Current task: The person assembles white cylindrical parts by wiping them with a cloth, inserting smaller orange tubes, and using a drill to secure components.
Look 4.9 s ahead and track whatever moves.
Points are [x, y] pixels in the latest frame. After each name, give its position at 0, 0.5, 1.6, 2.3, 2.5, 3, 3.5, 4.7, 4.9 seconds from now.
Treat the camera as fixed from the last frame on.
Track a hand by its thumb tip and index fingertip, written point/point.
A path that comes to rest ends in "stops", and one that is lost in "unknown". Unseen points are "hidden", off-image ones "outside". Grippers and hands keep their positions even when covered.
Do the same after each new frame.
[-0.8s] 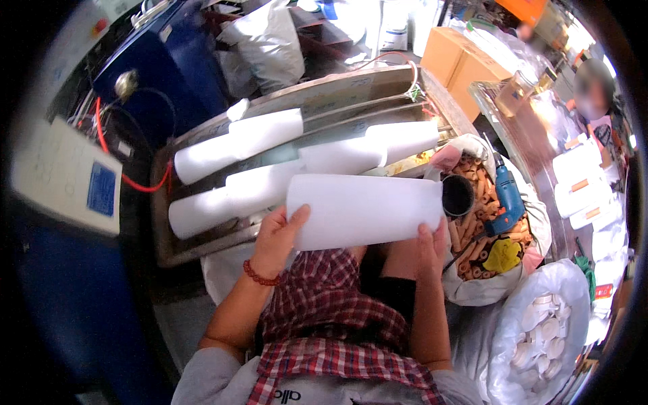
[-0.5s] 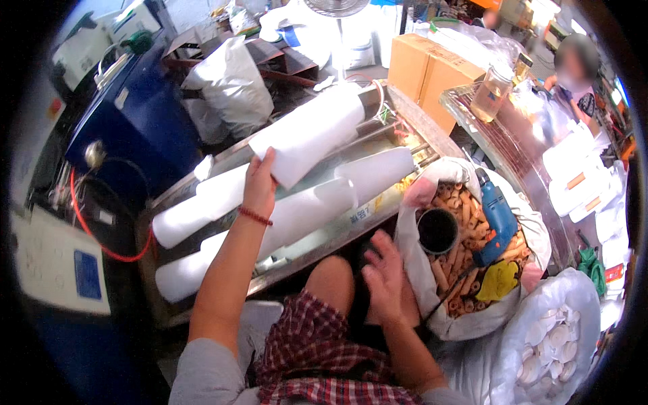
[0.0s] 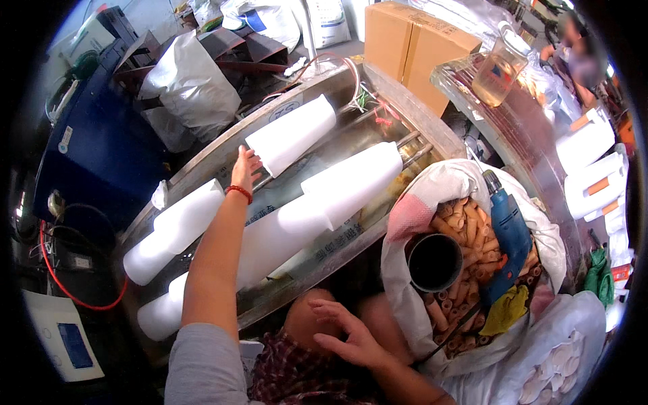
white plastic cylindrical bottle: [188, 216] [155, 226] [153, 225] [150, 269] [159, 289] [183, 317] [159, 324] [299, 394] [304, 403]
yellow cloth: [505, 310] [505, 310] [505, 287] [478, 284] [185, 319] [174, 329] [180, 307] [490, 344] [490, 344]
left hand: [246, 150]/[253, 154] [184, 225]/[172, 217] [132, 233]/[142, 225] [166, 280]/[161, 266] [179, 303]/[171, 282] [206, 334]/[160, 315] [146, 332]/[156, 312] [247, 379]/[224, 353] [260, 378]/[247, 356]
right hand: [321, 336]/[317, 313] outside [510, 291]/[515, 283] [500, 303]/[500, 265] [198, 321]/[183, 293] [134, 327]/[143, 304] [171, 311]/[153, 281] [522, 248]/[525, 246] [529, 249]/[534, 251]

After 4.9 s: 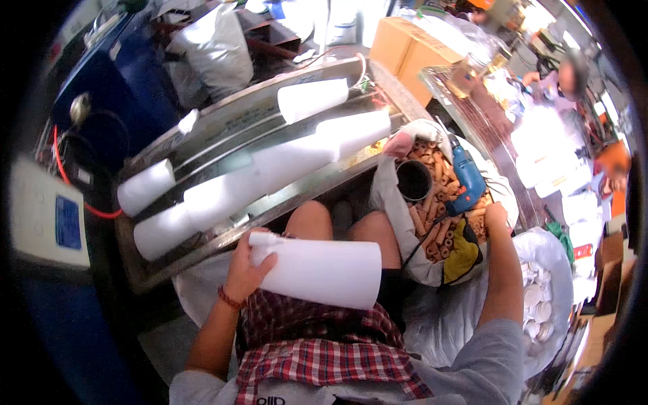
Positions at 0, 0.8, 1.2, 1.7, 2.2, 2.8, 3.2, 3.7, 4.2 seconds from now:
white plastic cylindrical bottle: [318, 271] [314, 272] [313, 276] [320, 283] [330, 281] [322, 258] [273, 150] [268, 149] [263, 163]
small orange tube: hidden [306, 228] [292, 247] [288, 252] [290, 238] [292, 223] [277, 221] [260, 217] [243, 213]
white plastic cap: hidden hidden hidden hidden hidden hidden hidden [525, 231] [314, 186]
left hand: [273, 258]/[265, 234] [272, 255]/[260, 236] [278, 258]/[264, 237] [283, 267]/[269, 244] [285, 266]/[278, 239] [287, 231]/[279, 219] [246, 179]/[248, 174] [255, 187]/[259, 185] [258, 206]/[269, 203]
right hand: [488, 208]/[492, 210] [306, 241]/[300, 217] [298, 258]/[293, 238] [294, 264]/[287, 245] [286, 264]/[292, 256] [517, 315]/[515, 322] [511, 307]/[506, 317] [511, 256]/[531, 241] [314, 219]/[330, 196]

